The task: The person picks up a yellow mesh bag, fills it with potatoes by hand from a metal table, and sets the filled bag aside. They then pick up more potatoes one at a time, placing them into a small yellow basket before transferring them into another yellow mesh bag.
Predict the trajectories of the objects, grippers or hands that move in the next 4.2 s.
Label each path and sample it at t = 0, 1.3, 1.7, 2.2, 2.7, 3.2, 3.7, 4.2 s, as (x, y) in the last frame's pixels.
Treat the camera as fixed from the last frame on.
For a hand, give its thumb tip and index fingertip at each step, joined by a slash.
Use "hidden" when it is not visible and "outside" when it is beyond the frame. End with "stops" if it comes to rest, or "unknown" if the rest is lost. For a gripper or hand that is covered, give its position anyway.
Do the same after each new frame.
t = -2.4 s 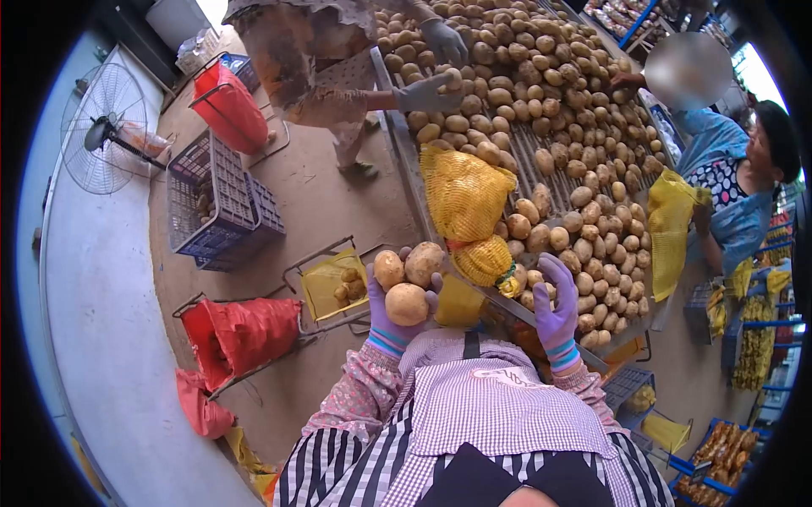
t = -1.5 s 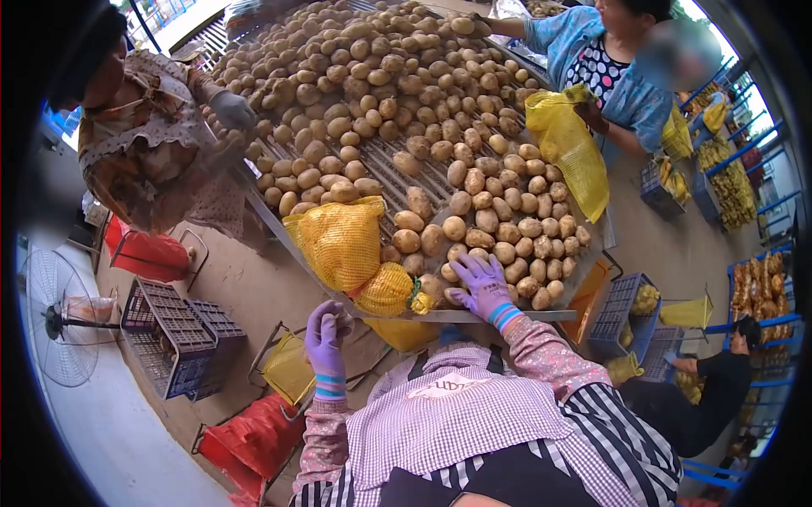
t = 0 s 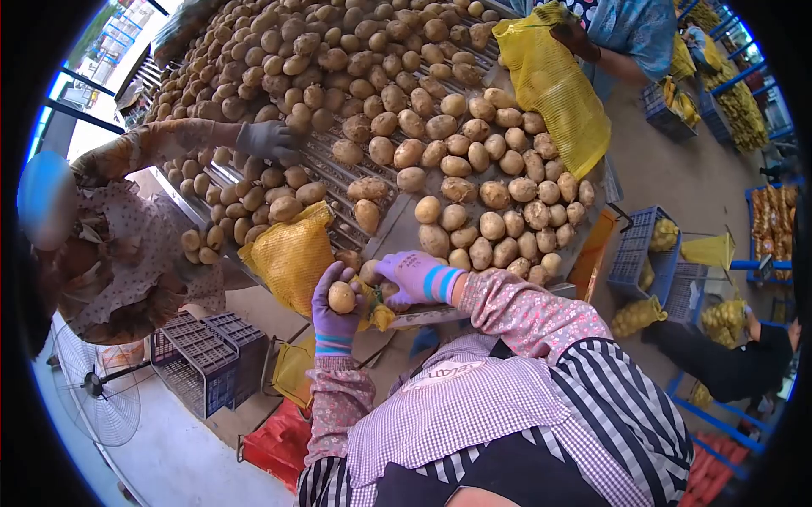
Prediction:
pair of small potatoes: (341, 297) (298, 387) hidden hidden hidden hidden hidden hidden
left hand: (329, 281)/(337, 265) (281, 387)/(290, 377) (289, 366)/(293, 359) (327, 318)/(312, 291) (447, 213)/(435, 166) (498, 294)/(501, 250) (504, 288)/(491, 232) (565, 255)/(575, 215)
right hand: (391, 302)/(378, 273) (430, 280)/(429, 272) (463, 274)/(463, 245) (474, 270)/(482, 244) (478, 264)/(490, 240) (524, 252)/(525, 245) (539, 213)/(541, 187) (587, 236)/(594, 222)

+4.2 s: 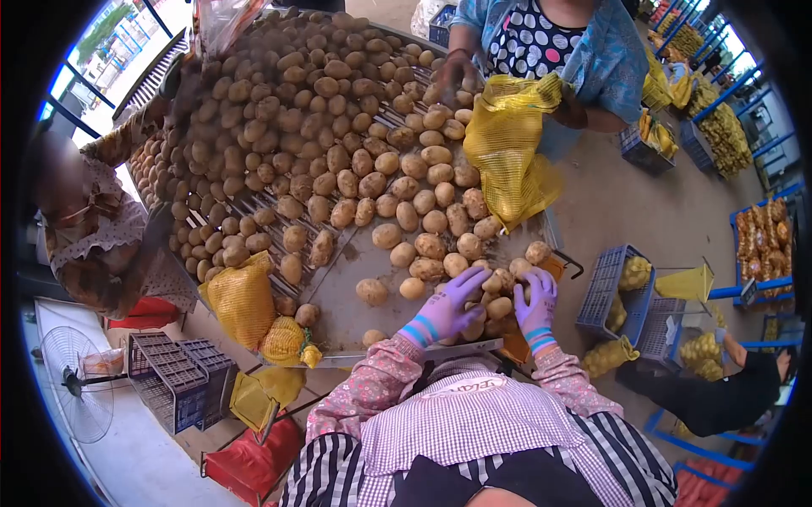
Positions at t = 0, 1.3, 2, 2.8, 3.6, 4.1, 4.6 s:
left hand: (478, 312)/(489, 273) (329, 160)/(299, 147) (364, 143)/(344, 124) (434, 197)/(423, 170) (400, 283)/(381, 250) (425, 290)/(408, 256) (418, 257)/(417, 228)
right hand: (516, 290)/(524, 275) (491, 278)/(490, 266) (492, 279)/(491, 269) (491, 276)/(491, 267) (533, 311)/(539, 302) (515, 297)/(526, 275) (486, 297)/(493, 271)

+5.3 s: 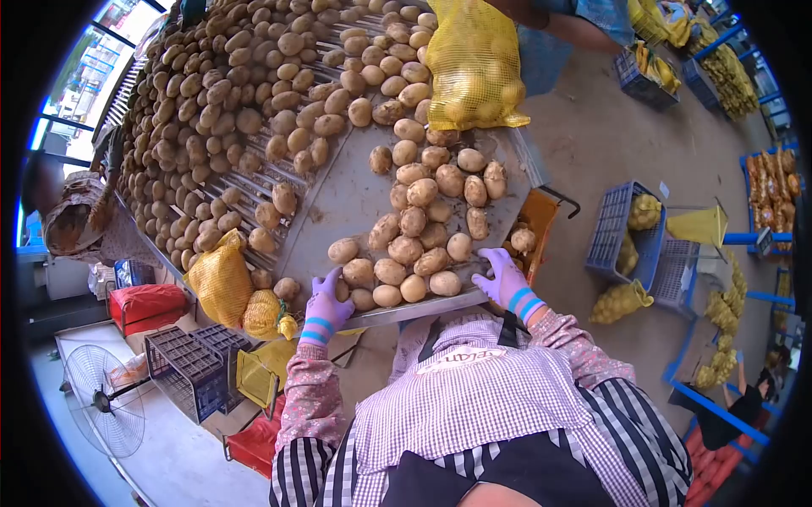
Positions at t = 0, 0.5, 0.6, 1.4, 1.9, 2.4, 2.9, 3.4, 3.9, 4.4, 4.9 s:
handful of four potatoes: hidden hidden hidden (466, 261) (439, 255) (398, 281) (258, 386) (258, 381) hidden hidden hidden
left hand: (350, 304)/(338, 269) (407, 293)/(395, 256) (430, 292)/(414, 256) (456, 271)/(451, 243) (402, 245)/(436, 230) (359, 285)/(398, 249) (241, 403)/(244, 370) (246, 392)/(257, 386) (255, 338)/(238, 320) (316, 290)/(310, 276) (366, 242)/(340, 222)
right hand: (472, 279)/(480, 251) (481, 268)/(490, 259) (491, 265)/(495, 259) (479, 260)/(484, 229) (443, 259)/(465, 225) (417, 260)/(415, 236) (357, 259)/(343, 238) (453, 239)/(458, 217) (469, 256)/(473, 244) (468, 279)/(475, 260) (481, 281)/(486, 256)

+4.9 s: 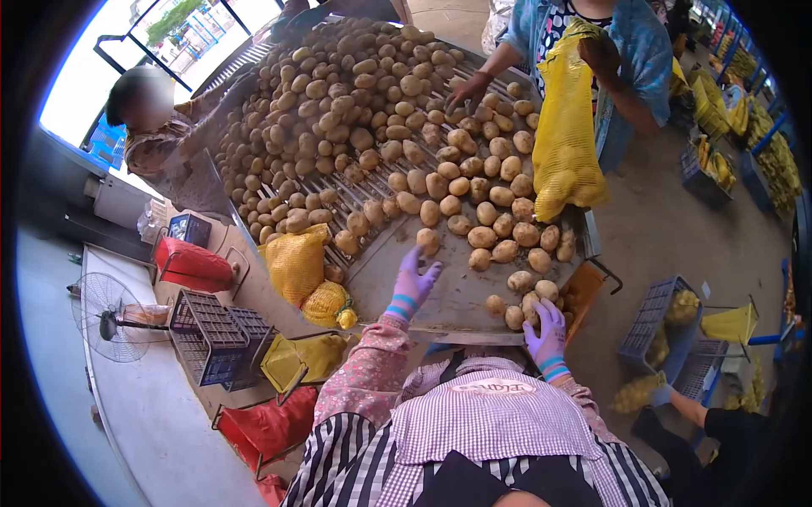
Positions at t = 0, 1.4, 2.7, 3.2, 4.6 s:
pale potato: hidden hidden (545, 285) (581, 313) (575, 258)
left hand: (442, 266)/(424, 245) (496, 142)/(480, 116) (522, 199)/(517, 167) (537, 310)/(559, 285) (521, 235)/(523, 200)
right hand: (526, 325)/(536, 304) (529, 259)/(541, 239) (539, 280)/(548, 273) (577, 304)/(581, 302) (565, 253)/(579, 228)

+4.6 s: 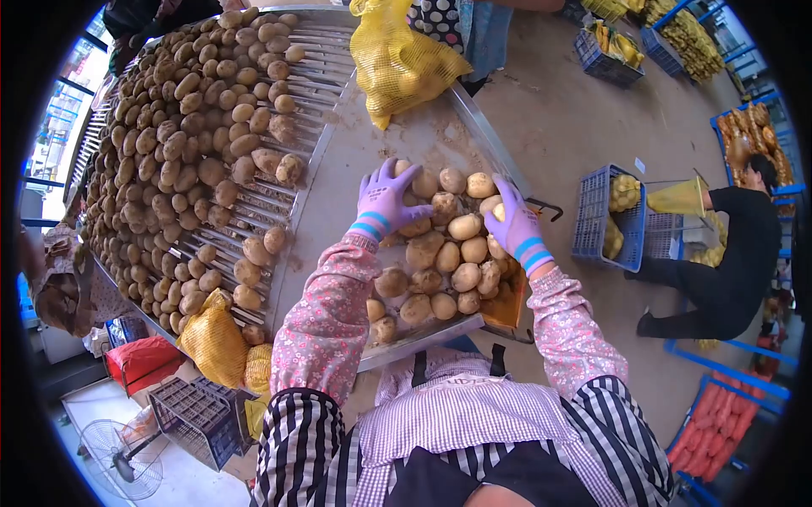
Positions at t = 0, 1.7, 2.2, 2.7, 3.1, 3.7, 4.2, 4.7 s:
pair of oval potatoes: hidden (422, 323) (374, 319) (307, 321) (362, 295) (371, 318) (327, 347) (353, 348)
left hand: (428, 211)/(416, 166) (417, 291)/(432, 280) (359, 305)/(380, 286) (286, 312)/(301, 299) (345, 276)/(354, 265) (356, 298)/(373, 288) (305, 333)/(319, 326) (332, 332)/(351, 326)
right hand: (488, 212)/(497, 175) (469, 266)/(466, 263) (479, 253)/(495, 212) (374, 244)/(365, 211) (385, 262)/(379, 239) (465, 269)/(463, 245) (392, 340)/(390, 318) (468, 293)/(467, 274)

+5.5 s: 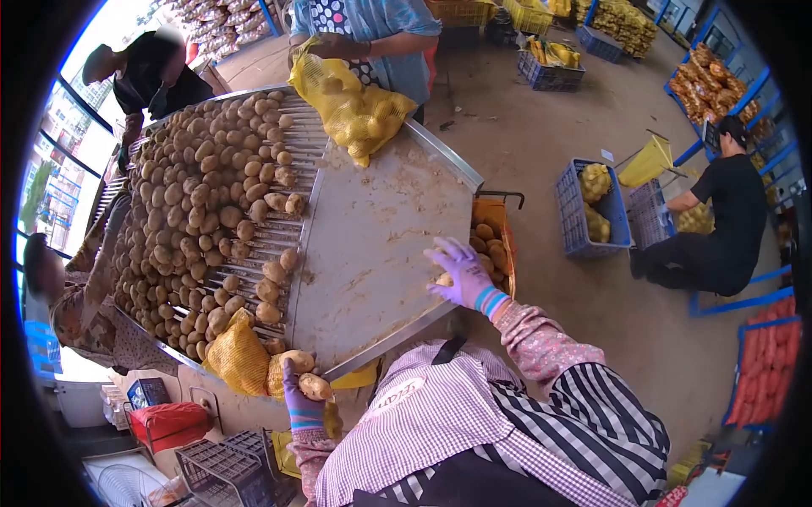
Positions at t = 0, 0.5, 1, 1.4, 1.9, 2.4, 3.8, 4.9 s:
pair of oval potatoes: (306, 374) (277, 406) (298, 457) hidden hidden hidden hidden hidden
left hand: (282, 360)/(310, 353) (248, 404)/(263, 385) (282, 467)/(287, 453) (247, 437)/(248, 430) (240, 301)/(213, 292) (224, 290)/(205, 305) (183, 336)/(173, 326) (201, 315)/(182, 289)
right hand: (436, 280)/(437, 249) (462, 248)/(462, 230) (417, 290)/(411, 274) (419, 290)/(415, 275) (413, 295)/(411, 282) (408, 300)/(403, 288) (412, 300)/(411, 291) (408, 299)/(410, 291)

